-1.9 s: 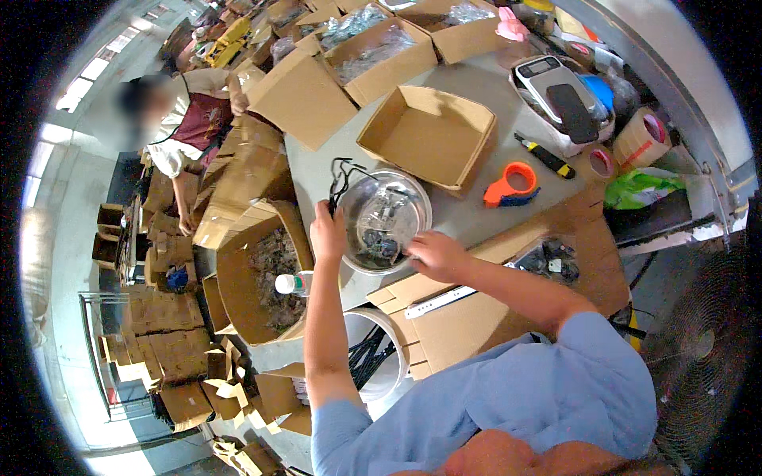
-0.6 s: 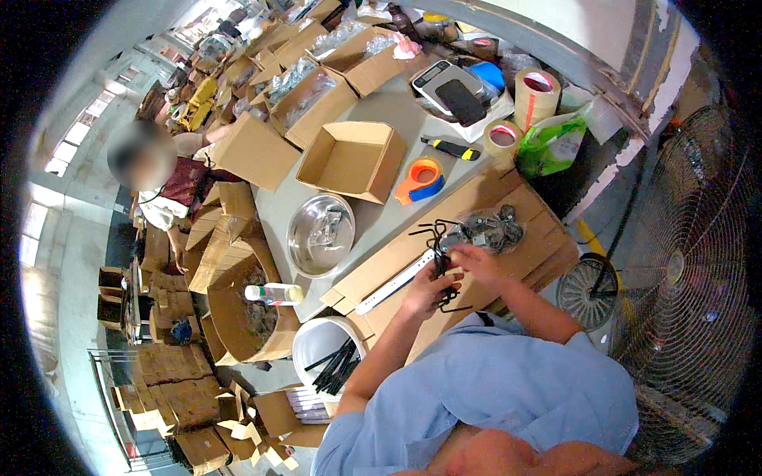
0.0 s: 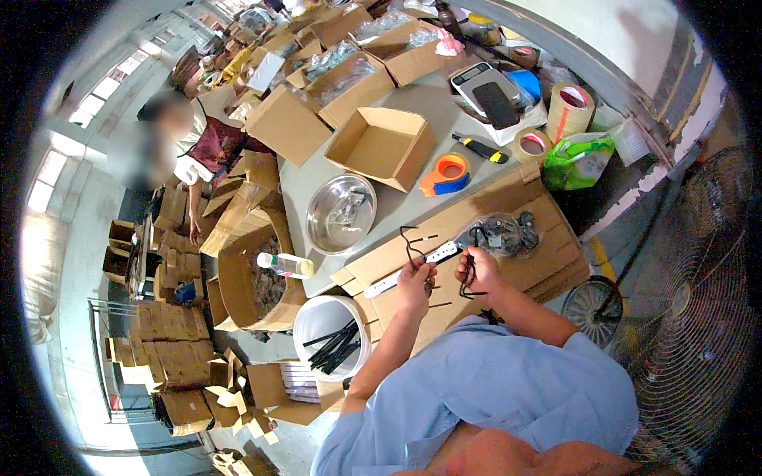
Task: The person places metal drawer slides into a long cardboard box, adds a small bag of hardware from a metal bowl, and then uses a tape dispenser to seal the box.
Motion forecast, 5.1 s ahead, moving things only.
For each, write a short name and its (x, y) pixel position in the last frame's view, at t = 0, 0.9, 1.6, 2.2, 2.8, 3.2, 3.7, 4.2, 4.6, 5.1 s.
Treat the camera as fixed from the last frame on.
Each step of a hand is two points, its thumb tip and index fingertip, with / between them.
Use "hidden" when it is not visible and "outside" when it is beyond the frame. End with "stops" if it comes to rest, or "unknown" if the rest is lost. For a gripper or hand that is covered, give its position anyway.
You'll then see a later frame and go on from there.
bunch of black wire hooks: (441, 267) (445, 264) (440, 271) (450, 274) (470, 235) (501, 235) (488, 242) stops
shallow cardboard tray: (380, 148) (380, 148) (380, 148) (380, 148) (380, 148) (380, 148) (380, 148) (380, 148) (387, 143) (401, 185)
heap of clear hardware bags: hidden (370, 146) (370, 146) (370, 146) (370, 146) (370, 146) (370, 146) (370, 146) (379, 146) (435, 199)
long cardboard box: (458, 262) (458, 262) (458, 262) (458, 262) (458, 262) (458, 262) (438, 263) (434, 266) (433, 267) (442, 272)
left hand: (428, 264)/(426, 260) (436, 267)/(440, 268) (427, 274)/(428, 270) (443, 290)/(444, 277) (436, 329)/(443, 299) (422, 326)/(432, 297) (418, 301)/(405, 278) (421, 305)/(407, 279) (422, 308)/(406, 283) (426, 315)/(411, 294)
right hand: (471, 243)/(464, 251) (446, 252)/(438, 261) (462, 254)/(460, 243) (446, 264)/(445, 263) (481, 239)/(480, 225) (498, 249)/(484, 235) (373, 214)/(380, 220) (411, 137)/(426, 133) (426, 143)/(429, 143) (478, 194)/(472, 177)

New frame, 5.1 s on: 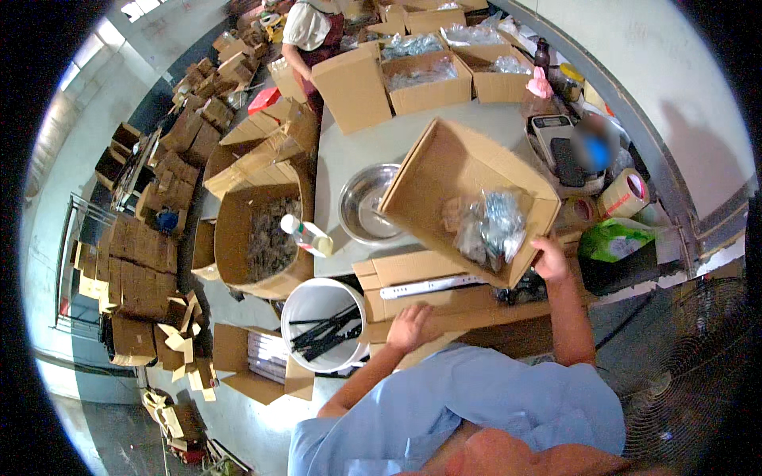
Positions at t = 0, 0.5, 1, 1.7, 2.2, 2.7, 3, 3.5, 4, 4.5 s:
shallow cardboard tray: (469, 202) (422, 284) (451, 256) (432, 220) (457, 135) (455, 146) stops
heap of clear hardware bags: (488, 226) (463, 310) (452, 300) (452, 300) (452, 300) (452, 300) (452, 300) (452, 300) (452, 300) (432, 304)
small clear bag of screws: hidden hidden hidden hidden (492, 155) (476, 166) (462, 199) (428, 273) (445, 279) hidden
left hand: (438, 334)/(430, 308) (440, 329)/(437, 304) (444, 328)/(443, 301) (439, 332)/(435, 308) (436, 332)/(428, 313) (426, 322)/(399, 295) (430, 322)/(414, 301) (414, 322)/(403, 302) (428, 326)/(422, 298) (431, 350)/(428, 307)
right hand: (535, 240)/(531, 221) (485, 299)/(501, 258) (515, 275)/(527, 234) (507, 223)/(526, 185) (508, 164)/(527, 151) (475, 163)/(471, 147) (478, 162)/(480, 161) (441, 261)/(431, 258) (454, 276)/(456, 272) (429, 288)/(433, 285)

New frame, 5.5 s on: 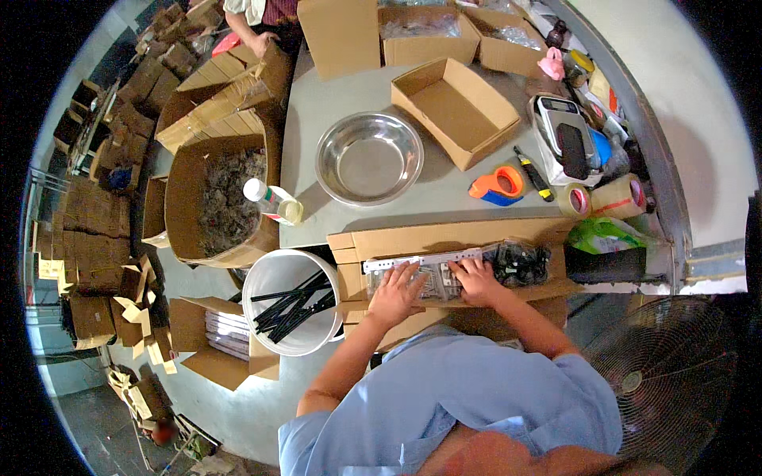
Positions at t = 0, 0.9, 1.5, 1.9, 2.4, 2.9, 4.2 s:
heap of clear hardware bags: (426, 281) (460, 265) hidden hidden hidden hidden hidden
long cardboard box: (452, 271) (459, 264) (461, 264) (458, 262) (466, 267) stops
left hand: (421, 310)/(426, 274) (450, 281)/(450, 247) (455, 281)/(458, 255) (448, 296)/(462, 260) (444, 299)/(463, 271) (442, 302)/(463, 275) (438, 293)/(457, 257)
right hand: (461, 283)/(452, 261) (477, 280)/(483, 251) (473, 268)/(476, 244) (499, 290)/(495, 247) (507, 293)/(512, 265) (537, 256)/(539, 256) (526, 283)/(530, 241)

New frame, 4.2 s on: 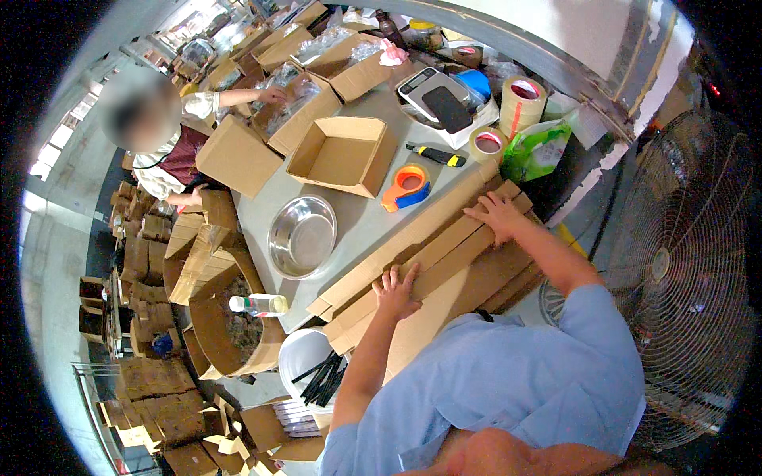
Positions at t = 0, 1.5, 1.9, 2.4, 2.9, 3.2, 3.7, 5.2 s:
long cardboard box: (431, 264) (428, 291) (435, 287) (438, 285) (426, 288) (410, 295) (407, 298) (408, 317)
orange and blue tape dispenser: (406, 188) (483, 230) (508, 273) (522, 306) (479, 346) (373, 302) (419, 359) (453, 281)
left hand: (419, 305)/(415, 267) (486, 277)/(481, 260) (486, 275)/(480, 255) (503, 260)/(496, 233) (421, 321)/(417, 293) (390, 339)/(387, 317) (393, 339)/(389, 318) (369, 333)/(357, 352)
right hand: (495, 246)/(472, 210) (474, 221)/(475, 215) (510, 273)/(498, 255) (518, 296)/(516, 285) (470, 332)/(467, 319) (368, 297)/(369, 288) (409, 350)/(408, 335) (363, 339)/(357, 341)

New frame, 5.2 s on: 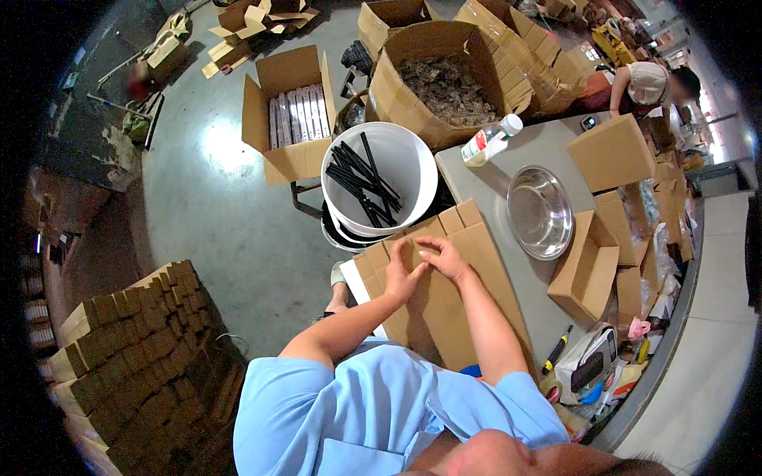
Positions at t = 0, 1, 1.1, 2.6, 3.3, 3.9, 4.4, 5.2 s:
long cardboard box: (441, 312) (452, 321) (451, 323) (442, 321) (451, 331) (444, 349) (432, 334) (427, 346)
orange and blue tape dispenser: (473, 371) (485, 372) (486, 373) (449, 302) (488, 378) stops
left hand: (429, 262)/(406, 237) (428, 264)/(421, 247) (426, 264)/(419, 248) (418, 253)/(406, 258) (426, 273)/(423, 247) (385, 322)/(432, 309) (460, 358)/(480, 351) (462, 370)/(471, 358)
right hand: (423, 253)/(418, 240) (459, 367)/(472, 368) (459, 366)/(473, 367) (449, 325)/(454, 298) (473, 394)/(473, 366) (495, 404)/(512, 399) (453, 369)/(472, 381) (457, 378)/(457, 381)

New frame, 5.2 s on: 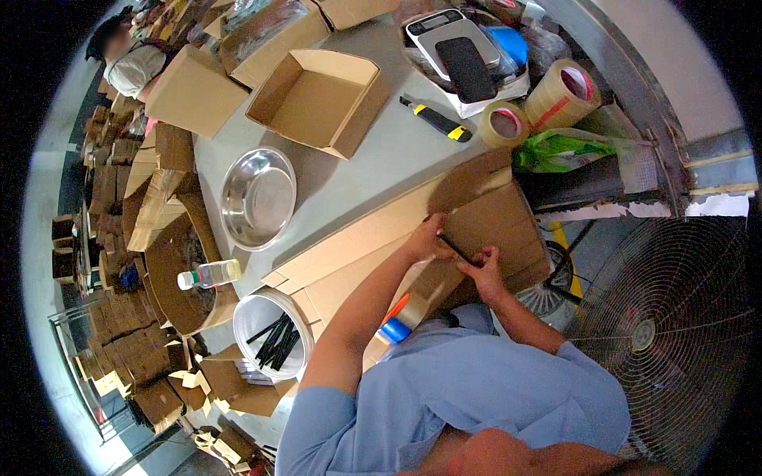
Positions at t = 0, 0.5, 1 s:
orange and blue tape dispenser: (399, 321) (395, 327) (475, 222)
left hand: (453, 255)/(445, 234) (451, 251)/(447, 247) (450, 239)/(449, 235)
right hand: (462, 262)/(471, 256) (412, 330)/(403, 315) (488, 221)/(494, 202)

